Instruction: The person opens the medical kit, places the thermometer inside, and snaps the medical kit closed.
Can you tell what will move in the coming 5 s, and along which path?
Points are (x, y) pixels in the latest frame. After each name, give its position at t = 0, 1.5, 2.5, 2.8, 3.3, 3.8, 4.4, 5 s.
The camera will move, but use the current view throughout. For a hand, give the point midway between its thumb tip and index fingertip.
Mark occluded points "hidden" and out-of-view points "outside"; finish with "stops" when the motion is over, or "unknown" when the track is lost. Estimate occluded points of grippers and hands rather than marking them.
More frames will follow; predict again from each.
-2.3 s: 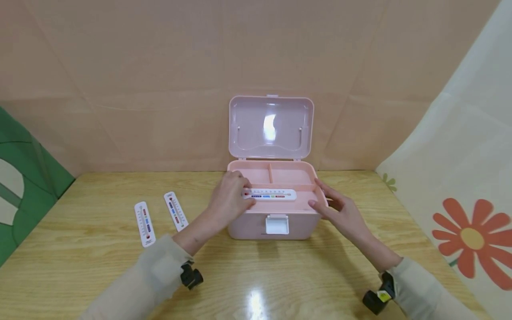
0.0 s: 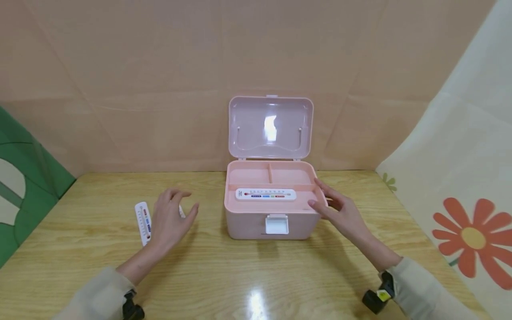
left hand: (203, 201) (188, 217) stops

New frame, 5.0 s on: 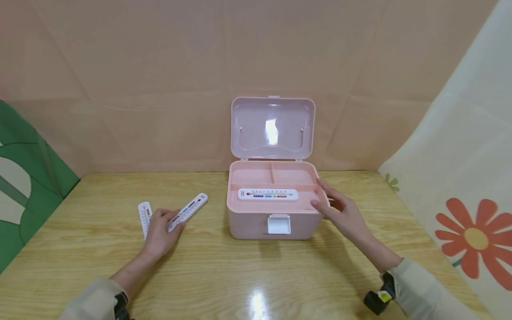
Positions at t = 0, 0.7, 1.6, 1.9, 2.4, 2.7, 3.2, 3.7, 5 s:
white thermometer: (188, 212) (187, 210) (184, 205) (184, 203) (185, 203) (185, 201) (189, 196) (203, 190) (232, 187)
left hand: (190, 217) (190, 215) (187, 211) (186, 208) (186, 208) (187, 206) (190, 200) (204, 194) (229, 190)

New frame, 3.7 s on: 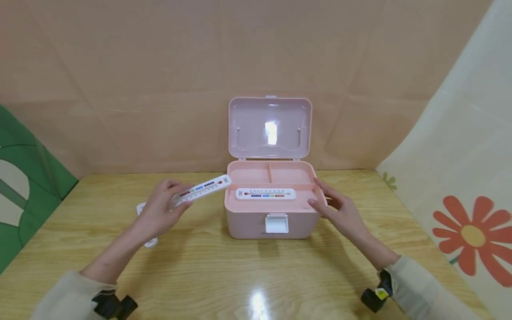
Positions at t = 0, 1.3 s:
white thermometer: (201, 190) (229, 187)
left hand: (201, 194) (226, 189)

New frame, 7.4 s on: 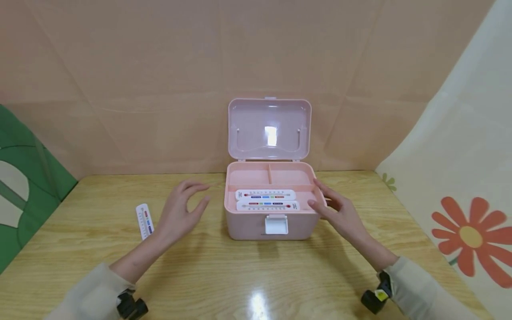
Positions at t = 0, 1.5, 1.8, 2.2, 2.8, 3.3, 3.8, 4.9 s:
left hand: (218, 193) (192, 209) (190, 209) (185, 211) (176, 214) (168, 217) (162, 223) (161, 234)

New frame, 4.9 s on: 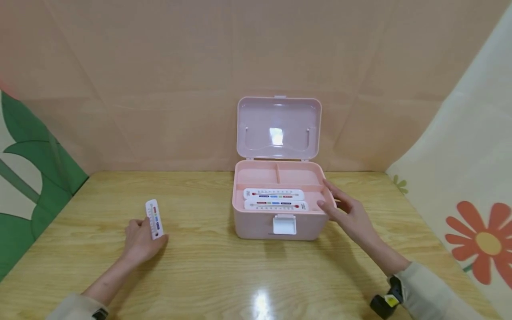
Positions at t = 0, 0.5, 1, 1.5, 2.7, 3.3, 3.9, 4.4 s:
white thermometer: (154, 220) (162, 217) (164, 216) (162, 220) (163, 219) (161, 218) (161, 216) (165, 216)
left hand: (168, 231) (165, 226) (165, 226) (168, 225) (168, 225) (167, 222) (166, 219) (169, 218)

